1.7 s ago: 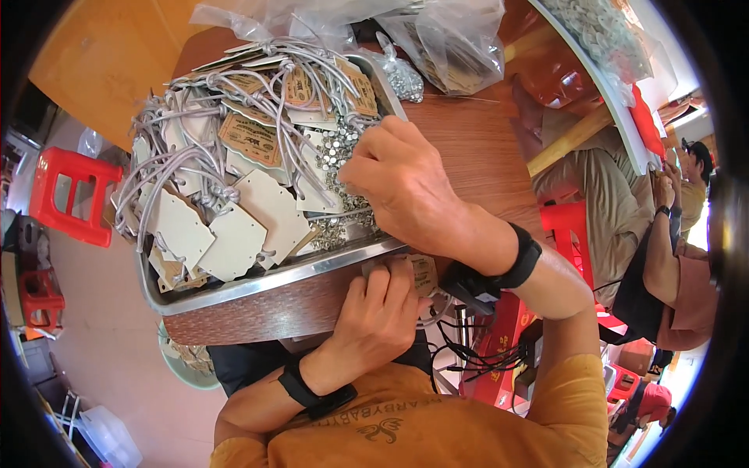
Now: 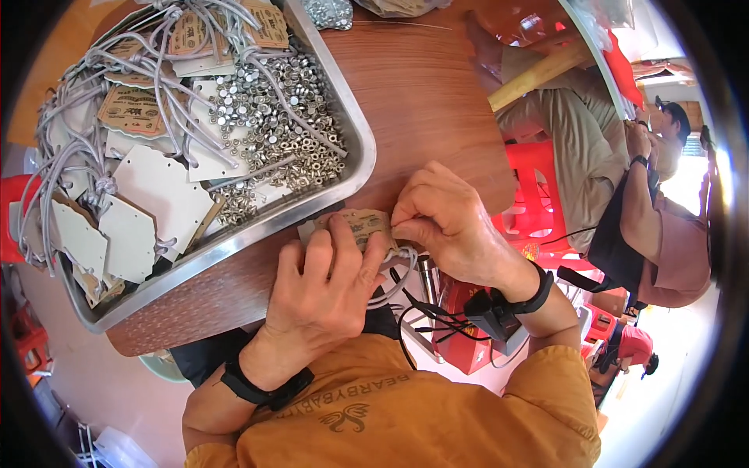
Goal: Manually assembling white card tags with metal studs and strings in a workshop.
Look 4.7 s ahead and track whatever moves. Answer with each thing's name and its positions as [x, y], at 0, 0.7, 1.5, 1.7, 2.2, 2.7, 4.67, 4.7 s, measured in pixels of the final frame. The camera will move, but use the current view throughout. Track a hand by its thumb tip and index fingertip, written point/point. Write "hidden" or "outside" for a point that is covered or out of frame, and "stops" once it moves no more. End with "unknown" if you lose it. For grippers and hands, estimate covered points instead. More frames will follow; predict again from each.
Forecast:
brown printed card tag with string: [360, 230] [364, 231] [369, 232] [368, 232] [367, 229] [362, 223] [381, 233] [383, 233]
left hand: [375, 272]/[370, 233] [380, 274]/[375, 234] [384, 276]/[382, 233] [383, 277]/[382, 234] [381, 280]/[382, 232] [372, 275]/[374, 228] [357, 289]/[370, 246] [357, 289]/[370, 246]
right hand: [400, 231]/[407, 224] [395, 233]/[404, 221] [401, 232]/[410, 223] [403, 229]/[410, 222] [404, 221]/[405, 212] [400, 209]/[400, 201] [410, 214]/[414, 205] [408, 217]/[412, 209]

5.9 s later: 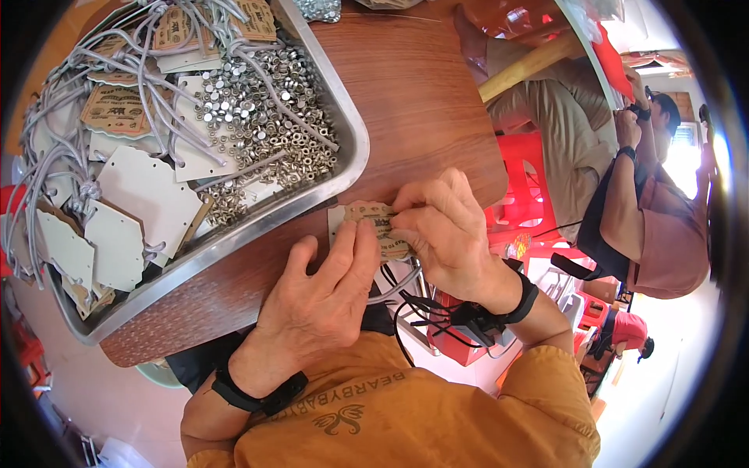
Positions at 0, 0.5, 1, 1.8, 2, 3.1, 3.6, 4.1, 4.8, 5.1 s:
right hand: [404, 233]/[405, 222] [410, 230]/[401, 218] [397, 226]/[396, 215] [399, 223]/[386, 218] [397, 224]/[389, 220] [399, 200]/[396, 196] [399, 194]/[393, 188] [296, 122]/[286, 118] [393, 204]/[398, 197] [398, 239]/[401, 217]

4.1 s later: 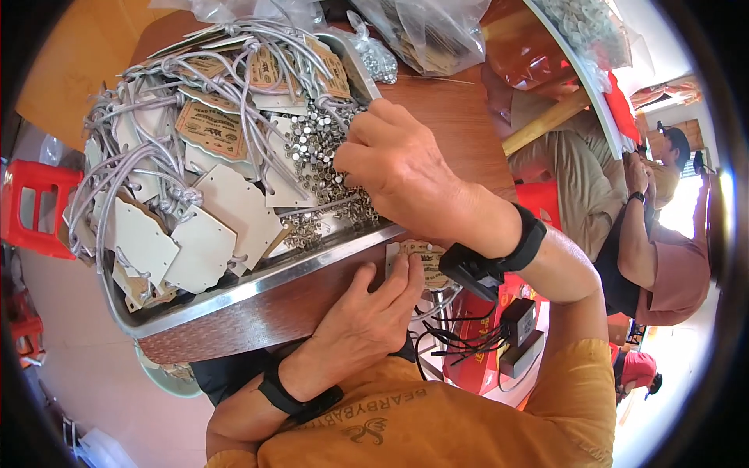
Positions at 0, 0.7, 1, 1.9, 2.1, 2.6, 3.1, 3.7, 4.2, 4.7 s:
right hand: [360, 171]/[355, 167] [431, 245]/[437, 239] [432, 275]/[437, 256] [437, 273]/[431, 258] [432, 270]/[431, 256] [421, 250]/[426, 244] [424, 246]/[428, 243] [426, 255]/[429, 248] [426, 254]/[432, 249] [432, 244]/[433, 238]

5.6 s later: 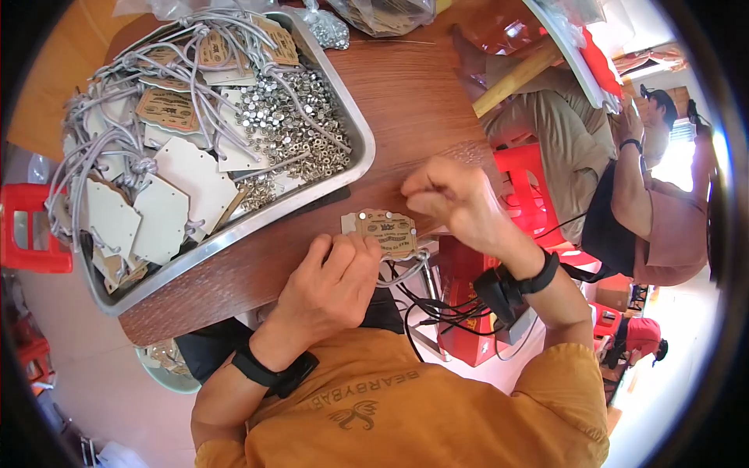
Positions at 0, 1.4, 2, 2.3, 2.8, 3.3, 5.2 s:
brown printed card tag with string: [384, 234] [159, 370] [123, 398] [123, 398] [123, 398] [123, 398] hidden
white card tag with string: [160, 220] [160, 220] [160, 220] [160, 220] [143, 174] [316, 312] [323, 256]
left hand: [360, 269]/[371, 238] [171, 373]/[141, 373] unknown
right hand: [416, 209]/[410, 195] [288, 327]/[279, 323] [235, 205]/[237, 194] [198, 190]/[216, 169] [198, 149]/[222, 133] [357, 201]/[375, 187] [325, 161]/[326, 165]

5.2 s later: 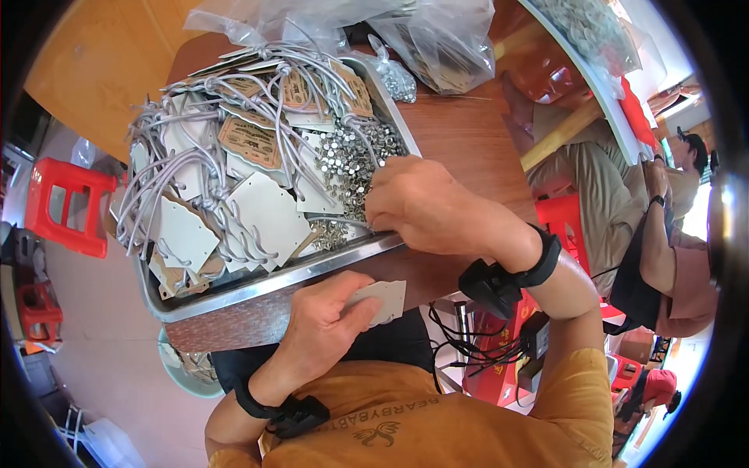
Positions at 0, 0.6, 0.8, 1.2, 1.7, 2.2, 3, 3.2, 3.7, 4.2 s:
right hand: [385, 214]/[385, 219] [374, 204]/[379, 205] [380, 205]/[382, 204] [382, 213]/[384, 209] [402, 219]/[400, 214] [455, 202]/[454, 198] [420, 196]/[415, 192] [408, 200]/[400, 200] [391, 206]/[394, 206] [389, 205]/[393, 206]

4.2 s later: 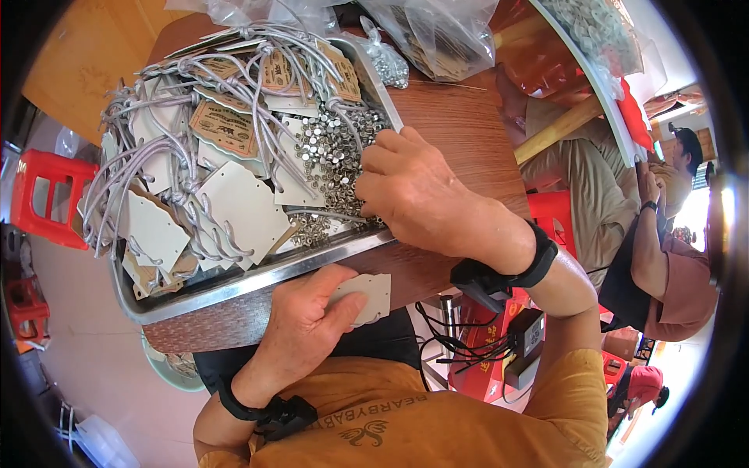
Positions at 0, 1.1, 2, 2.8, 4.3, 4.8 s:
white card tag with string: [362, 298] [362, 298] [364, 297] [374, 294] [393, 293] [403, 294]
left hand: [360, 298]/[359, 284] [360, 298]/[359, 284] [364, 298]/[362, 284] [372, 292]/[367, 283] [390, 300]/[402, 283] [391, 305]/[403, 288]
right hand: [375, 199]/[380, 200] [369, 202]/[377, 203] [444, 208]/[449, 203] [441, 210]/[446, 207] [408, 291]/[423, 287] [411, 294]/[428, 286]

